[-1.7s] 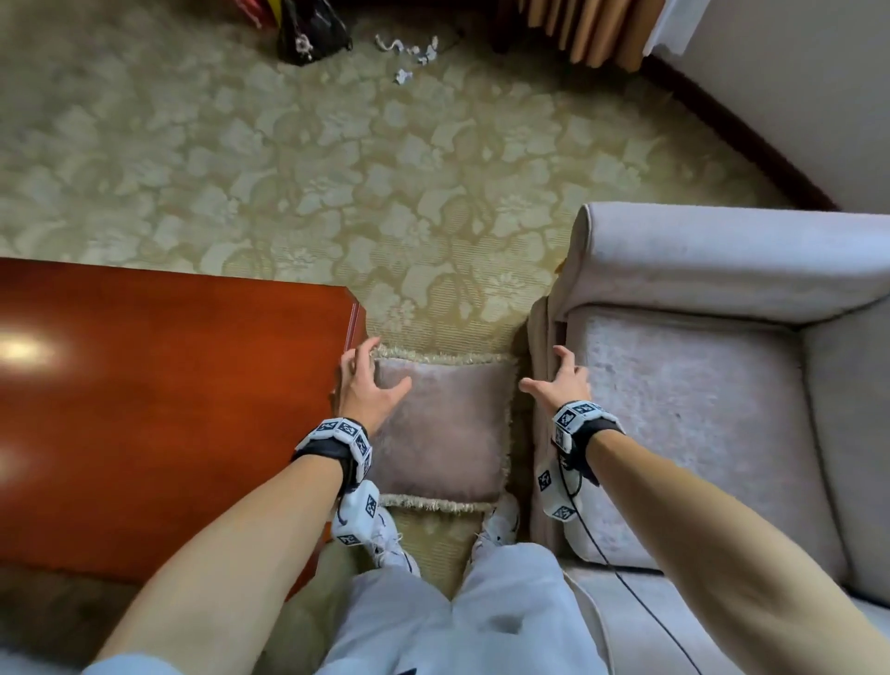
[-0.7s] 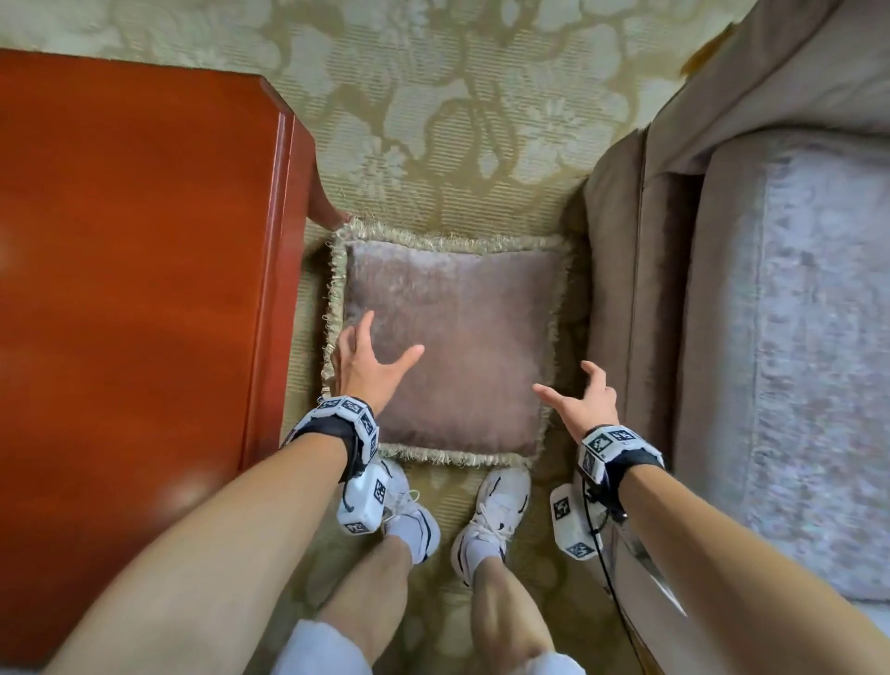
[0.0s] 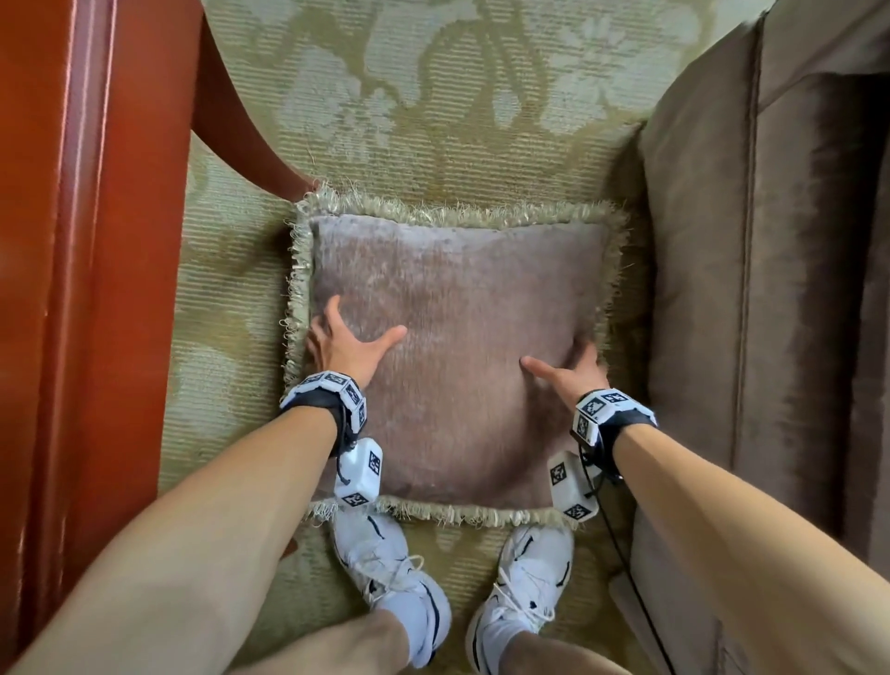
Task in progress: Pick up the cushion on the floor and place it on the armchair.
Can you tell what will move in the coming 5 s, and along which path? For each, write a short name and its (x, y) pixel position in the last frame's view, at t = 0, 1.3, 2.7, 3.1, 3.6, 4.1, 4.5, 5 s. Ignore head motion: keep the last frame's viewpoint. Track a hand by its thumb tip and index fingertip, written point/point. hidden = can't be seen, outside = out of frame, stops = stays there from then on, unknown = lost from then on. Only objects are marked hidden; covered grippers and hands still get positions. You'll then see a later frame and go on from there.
mauve velvet fringed cushion: (456, 362) (475, 362) hidden hidden hidden hidden hidden hidden
left hand: (404, 327)/(336, 297) (433, 327)/(326, 302) unknown

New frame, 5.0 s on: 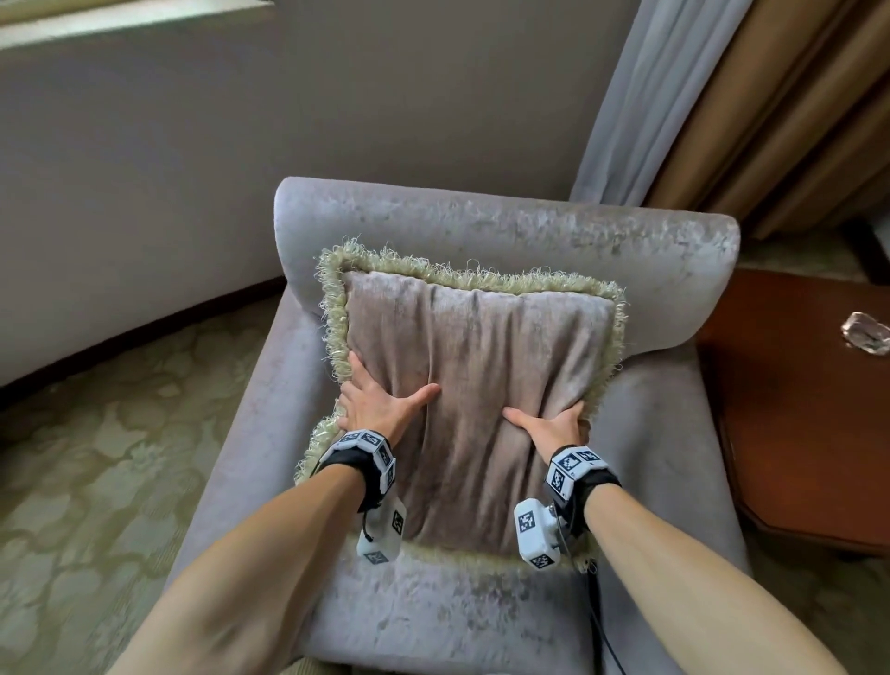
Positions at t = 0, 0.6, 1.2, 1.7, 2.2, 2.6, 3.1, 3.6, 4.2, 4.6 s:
mauve velvet fringed cushion: (469, 406) (476, 374) (475, 377) (478, 385) (478, 385) (472, 385) (472, 388) (488, 375) stops
left hand: (436, 382)/(344, 355) (441, 379)/(362, 353) (436, 392)/(361, 367) (441, 374)/(377, 349) (423, 319)/(362, 306) (399, 306)/(348, 307) (382, 302)/(365, 322) (380, 295)/(372, 296) (381, 292)/(372, 287) (386, 296)/(364, 299)
right hand: (512, 408)/(587, 404) (498, 394)/(572, 397) (510, 409)/(576, 401) (512, 391)/(569, 373) (539, 348)/(594, 341) (557, 325)/(601, 343) (559, 321)/(589, 345) (588, 321)/(612, 354) (595, 313)/(616, 340) (585, 308)/(614, 336)

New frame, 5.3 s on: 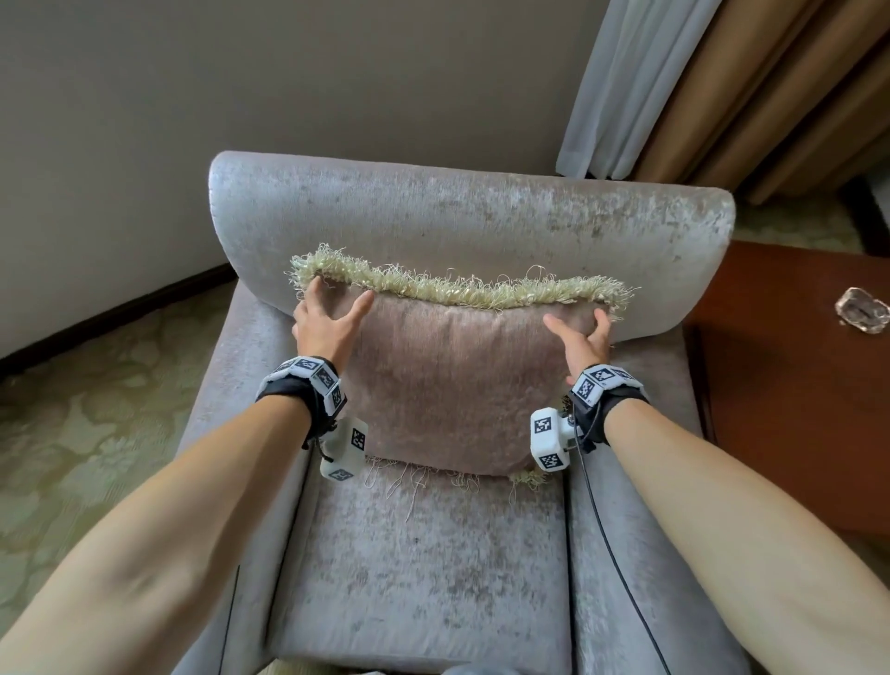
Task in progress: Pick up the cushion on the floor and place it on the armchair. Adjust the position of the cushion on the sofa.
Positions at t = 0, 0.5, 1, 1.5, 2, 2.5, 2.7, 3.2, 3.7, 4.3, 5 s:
left hand: (369, 293)/(316, 279) (365, 330)/(310, 277) (427, 443)/(400, 361) outside unknown
right hand: (544, 313)/(594, 308) (518, 356)/(579, 318) (547, 509)/(627, 475) outside unknown

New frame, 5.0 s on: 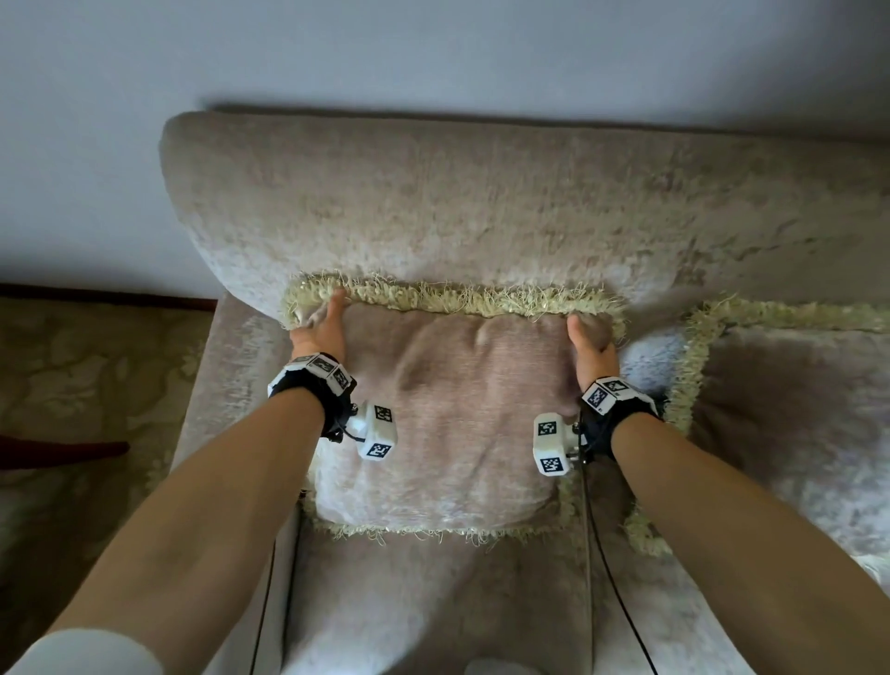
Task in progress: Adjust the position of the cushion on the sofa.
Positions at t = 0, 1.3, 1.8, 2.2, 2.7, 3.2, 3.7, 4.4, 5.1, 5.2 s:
mauve velvet fringed cushion: (448, 415) (469, 385) (461, 391) stops
mauve velvet fringed cushion: (800, 431) (800, 431) (800, 431) (800, 431) (800, 431) (800, 431) (800, 431) (800, 431) (827, 439) (831, 438)
left hand: (350, 289)/(328, 310) (349, 298)/(291, 308) (388, 321)/(341, 298) (503, 378)/(443, 318) (874, 608)/(720, 496) outside/(816, 452) outside/(824, 368) (874, 342)/(761, 332) (780, 310)/(698, 338) (791, 309)/(703, 336)
right hand: (567, 318)/(595, 342) (621, 320)/(662, 348) (614, 350)/(664, 346) (717, 436)/(760, 426) outside outside outside outside outside outside

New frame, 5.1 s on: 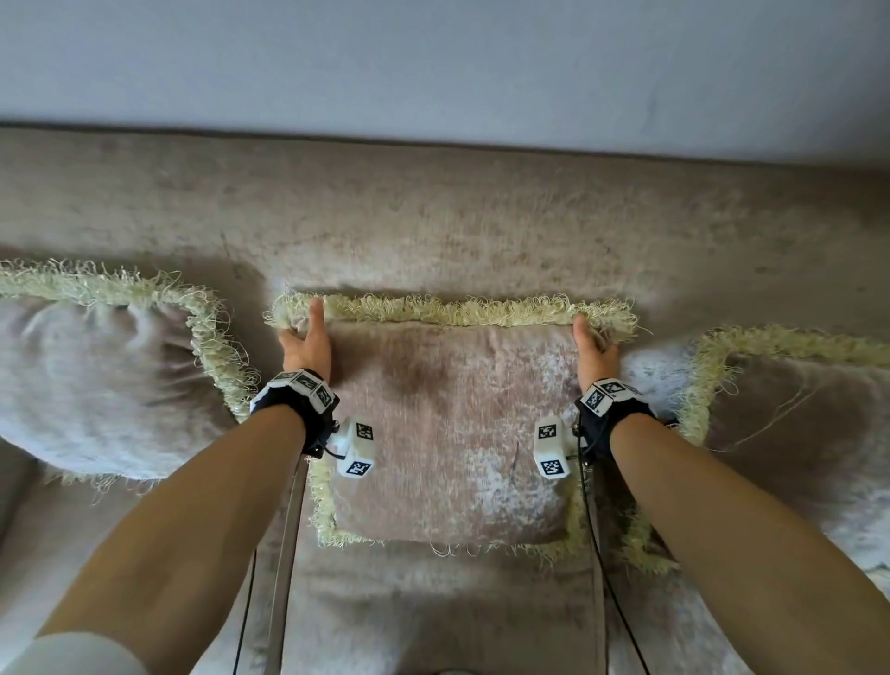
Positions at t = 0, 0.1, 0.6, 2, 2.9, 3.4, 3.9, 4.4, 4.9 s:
mauve velvet fringed cushion: (451, 429) (449, 428) (461, 421) (449, 398) stops
left hand: (317, 300)/(292, 330) (317, 298)/(289, 327) (320, 295)/(303, 326) (383, 374)/(317, 332) (679, 642)/(619, 542) outside outside/(889, 469) outside/(846, 383) (884, 373)/(813, 324)
right hand: (575, 315)/(590, 333) (574, 319)/(590, 334) (625, 330)/(630, 348) (612, 382)/(664, 362) outside outside outside outside outside

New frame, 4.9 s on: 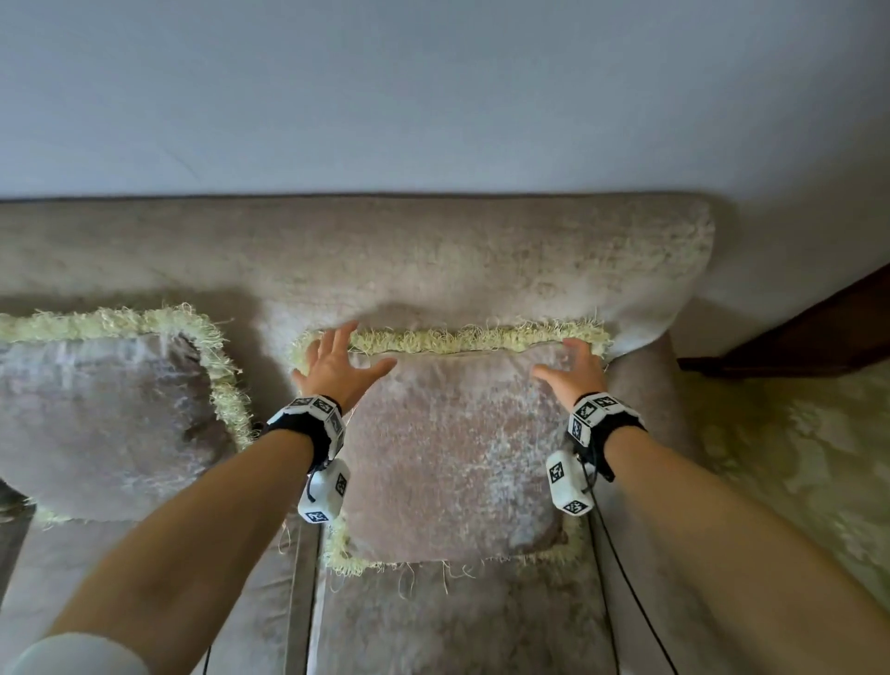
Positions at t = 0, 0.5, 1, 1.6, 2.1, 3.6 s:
mauve velvet fringed cushion: (452, 448) (454, 445) (455, 453) (461, 424) stops
left hand: (395, 358)/(356, 323) (402, 345)/(361, 324) (390, 357)/(362, 356) (381, 324)/(364, 340) (375, 319)/(359, 331) (423, 379)/(378, 320)
right hand: (530, 370)/(558, 344) (530, 347)/(559, 324) (535, 363)/(565, 356) (556, 338)/(590, 334) (555, 335)/(587, 336) (526, 366)/(560, 321)

